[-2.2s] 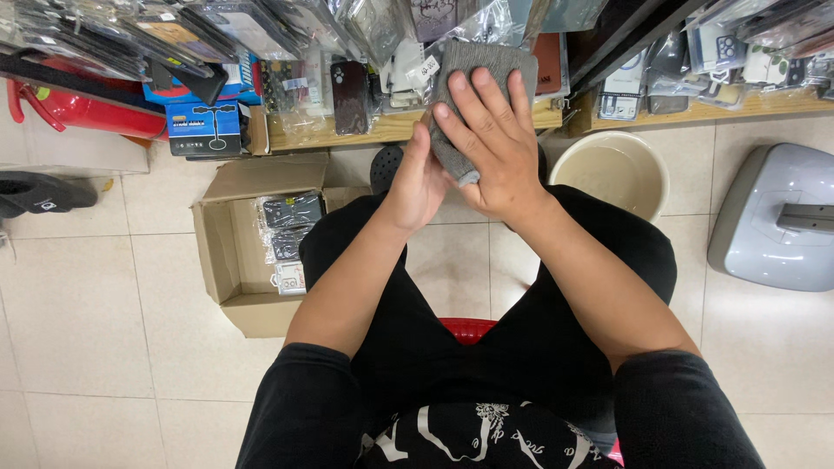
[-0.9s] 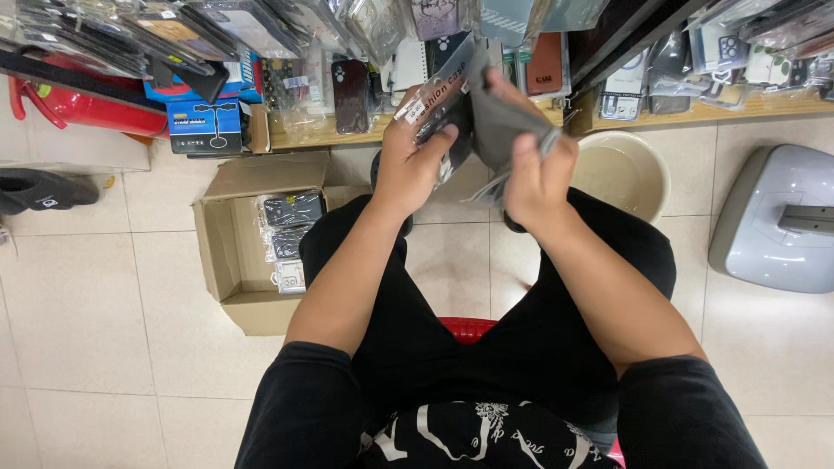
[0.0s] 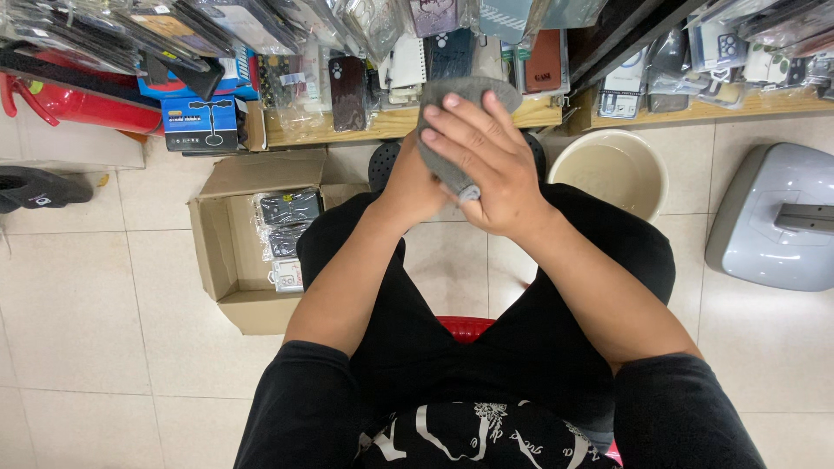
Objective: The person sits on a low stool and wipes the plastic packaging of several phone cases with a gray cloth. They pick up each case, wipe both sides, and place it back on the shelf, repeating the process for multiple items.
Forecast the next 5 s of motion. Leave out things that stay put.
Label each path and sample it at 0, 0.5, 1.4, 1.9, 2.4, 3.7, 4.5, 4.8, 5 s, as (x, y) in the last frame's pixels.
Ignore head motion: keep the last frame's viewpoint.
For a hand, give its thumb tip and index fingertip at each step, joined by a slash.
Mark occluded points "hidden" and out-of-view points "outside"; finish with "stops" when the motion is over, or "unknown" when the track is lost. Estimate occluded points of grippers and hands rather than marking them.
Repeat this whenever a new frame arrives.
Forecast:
gray cloth: (459, 128) (516, 114) (510, 117) (468, 105) (462, 121) (423, 175) (485, 110) (469, 127) (442, 158)
black phone case in plastic packaging: (456, 137) (466, 129) (468, 165) (449, 162) (448, 153) (415, 110) (447, 149) (443, 140) (431, 113)
left hand: (453, 154)/(472, 121) (465, 142)/(483, 100) (479, 149)/(486, 118) (430, 106)/(454, 91) (412, 100)/(444, 94) (367, 100)/(399, 43) (421, 118)/(447, 84) (406, 127)/(440, 105) (384, 106)/(430, 84)
right hand: (436, 193)/(422, 132) (534, 89)/(516, 72) (512, 100)/(490, 122) (451, 152)/(445, 115) (435, 191)/(414, 143) (419, 243)/(390, 195) (489, 187)/(451, 103) (434, 218)/(419, 135) (413, 240)/(395, 167)

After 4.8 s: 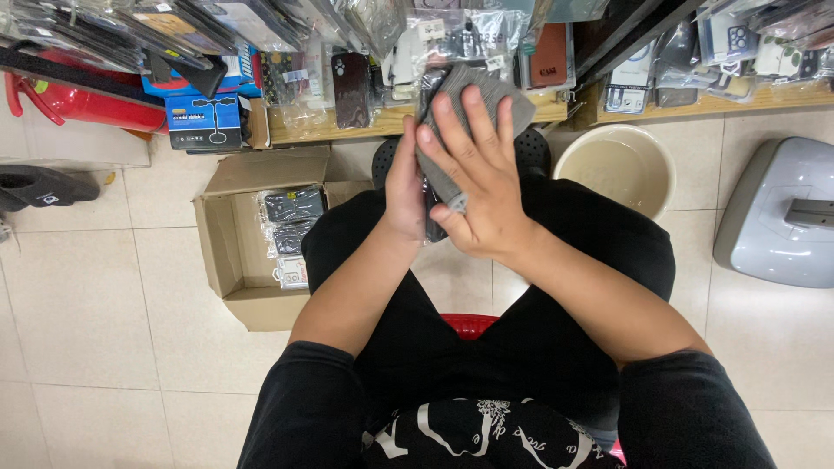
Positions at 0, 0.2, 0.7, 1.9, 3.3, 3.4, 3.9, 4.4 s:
gray cloth: (472, 124) (444, 156) (480, 113) (492, 83) (497, 143) (499, 143) (520, 115) (497, 124)
black phone case in plastic packaging: (446, 137) (434, 110) (457, 76) (447, 93) (427, 74) stops
left hand: (408, 124)/(443, 101) (385, 103)/(432, 80) (413, 124)/(453, 91) (478, 147)/(444, 74) (444, 122)/(400, 60) (435, 120)/(405, 64) (431, 106)/(405, 52) (432, 103)/(405, 45)
right hand: (437, 217)/(421, 133) (415, 239)/(397, 165) (448, 191)/(433, 111) (478, 150)/(477, 78) (475, 127)/(481, 116) (474, 126)/(480, 116) (558, 73)/(535, 75) (486, 132)/(478, 95)

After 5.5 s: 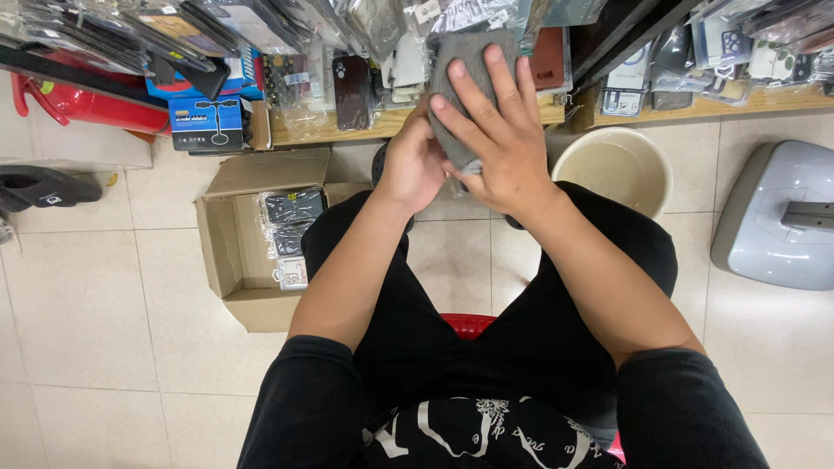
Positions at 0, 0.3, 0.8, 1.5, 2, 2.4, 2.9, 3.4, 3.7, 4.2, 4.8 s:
gray cloth: (472, 91) (442, 117) (454, 178) (525, 91) (550, 76) (539, 83) (496, 90) (515, 81) (603, 28) stops
black phone case in plastic packaging: (459, 72) (415, 58) (400, 65) (318, 79) (348, 121) (358, 105) (355, 94) stops
left hand: (444, 121)/(459, 79) (399, 87)/(404, 55) (390, 79)/(389, 43) (302, 75)/(291, 44) (338, 122)/(330, 107) (346, 105)/(325, 86) (462, 75)/(459, 93) (462, 45)/(489, 31) (423, 81)/(424, 92) (445, 96)/(434, 110) (464, 117)/(464, 114)
right hand: (438, 167)/(434, 101) (434, 165)/(407, 133) (439, 172)/(444, 152) (546, 63)/(535, 69) (583, 50)/(569, 43) (583, 43)/(564, 52) (543, 40)/(524, 56) (542, 43)/(507, 45) (642, 23)/(630, 5) (641, 26)/(627, 11) (621, 26)/(615, 13)

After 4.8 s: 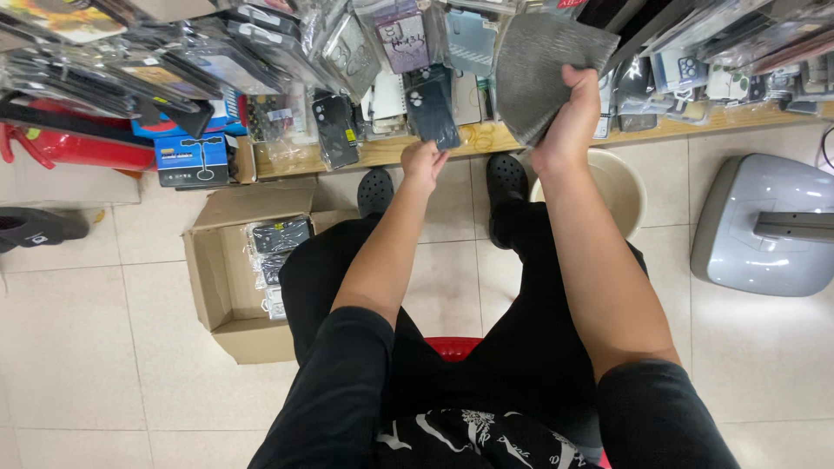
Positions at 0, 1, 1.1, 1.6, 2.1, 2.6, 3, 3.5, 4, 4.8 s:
gray cloth: (545, 72) (515, 98) (510, 104) (527, 104) (433, 143) (386, 197) (468, 142) (404, 150) (393, 200) (438, 146)
dark blue phone case in plastic packaging: (433, 113) (317, 94) (334, 96) (414, 122) (429, 141) (352, 113) (367, 114) (395, 131) (347, 120) (411, 154)
left hand: (437, 148)/(436, 145) (362, 156)/(332, 109) (358, 157)/(336, 108) (420, 183)/(396, 98) (424, 222)/(421, 130) (311, 130)/(316, 95) (338, 129)/(326, 84) (353, 146)/(393, 123) (322, 134)/(306, 99) (394, 152)/(392, 115)
right hand: (565, 71)/(560, 58) (536, 94)/(532, 82) (532, 100)/(529, 89) (539, 129)/(546, 104) (421, 203)/(398, 145) (390, 263)/(356, 208) (502, 134)/(495, 128) (377, 223)/(367, 154) (384, 251)/(363, 210) (435, 168)/(430, 113)

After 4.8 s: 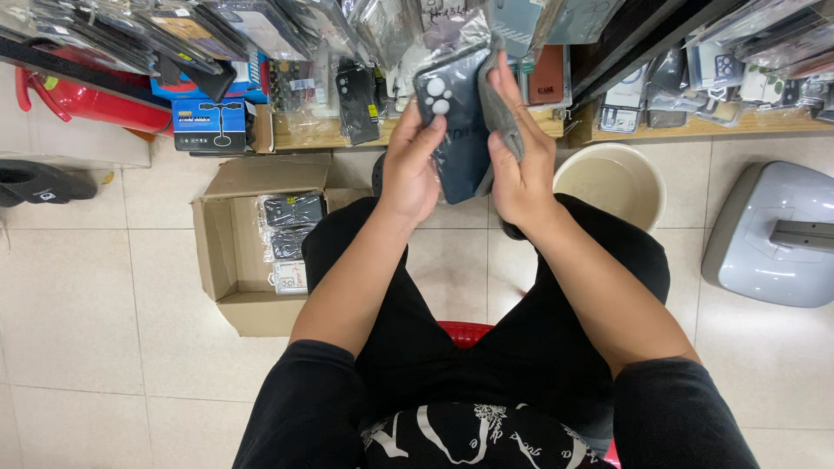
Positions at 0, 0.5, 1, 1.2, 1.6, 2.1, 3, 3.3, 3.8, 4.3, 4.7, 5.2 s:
gray cloth: (499, 111) (465, 154) (505, 130) (484, 149) (529, 125) (464, 162) (450, 166) (477, 127) (561, 75) (446, 159) (517, 94) (554, 100)
dark blue phone case in plastic packaging: (459, 124) (393, 84) (408, 71) (408, 74) (434, 88) (383, 67) (442, 102) (467, 127) (496, 147) (449, 101) (490, 173) (462, 149)
left hand: (443, 119)/(443, 80) (361, 82)/(355, 48) (426, 106)/(410, 80) (429, 109)/(414, 93) (457, 111)/(449, 98) (405, 95)/(373, 60) (395, 108)/(455, 99) (435, 128)/(465, 93) (475, 140)/(488, 92) (399, 111)/(427, 83) (491, 160)/(495, 111) (464, 137)/(458, 109)
right hand: (494, 133)/(494, 75) (460, 162)/(451, 128) (534, 105)/(501, 116) (496, 139)/(476, 134) (547, 96)/(520, 91) (489, 143)/(474, 138) (431, 213)/(412, 160) (471, 200)/(451, 113) (589, 69)/(577, 26) (443, 210)/(421, 148) (514, 119)/(518, 55) (559, 124)/(560, 69)

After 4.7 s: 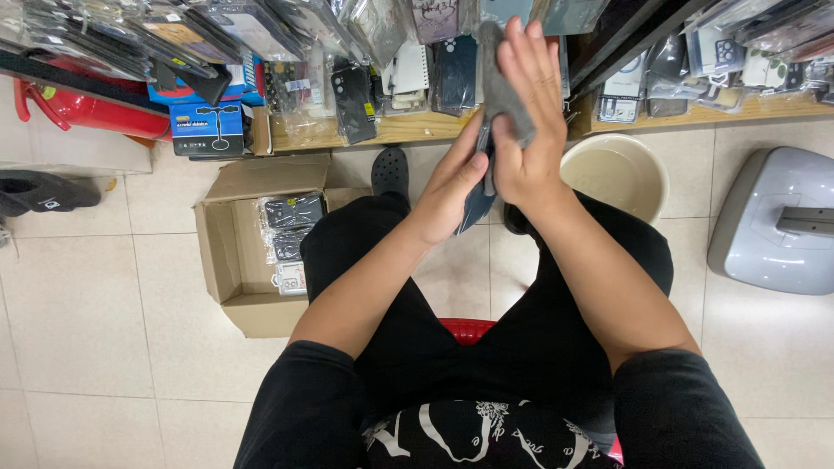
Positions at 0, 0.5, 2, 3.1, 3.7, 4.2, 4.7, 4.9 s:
gray cloth: (503, 89) (542, 94) (482, 116) (488, 123) (524, 121) (439, 156) (502, 110) (493, 115)
dark blue phone case in plastic packaging: (482, 169) (453, 146) hidden (452, 158) (460, 147) (430, 121) (461, 153) (436, 140)
left hand: (482, 157)/(485, 107) (454, 134)/(448, 106) (470, 157)/(478, 120) (459, 159)/(480, 132) (469, 147)/(471, 96) (404, 95)/(426, 110) (437, 115)/(454, 83) (393, 85)/(430, 69)
right hand: (501, 115)/(503, 50) (547, 118)/(547, 61) (464, 137)/(459, 102) (494, 213)/(477, 121) (531, 100)/(515, 124) (444, 190)/(420, 152) (502, 111)/(497, 68) (489, 123)/(485, 80)

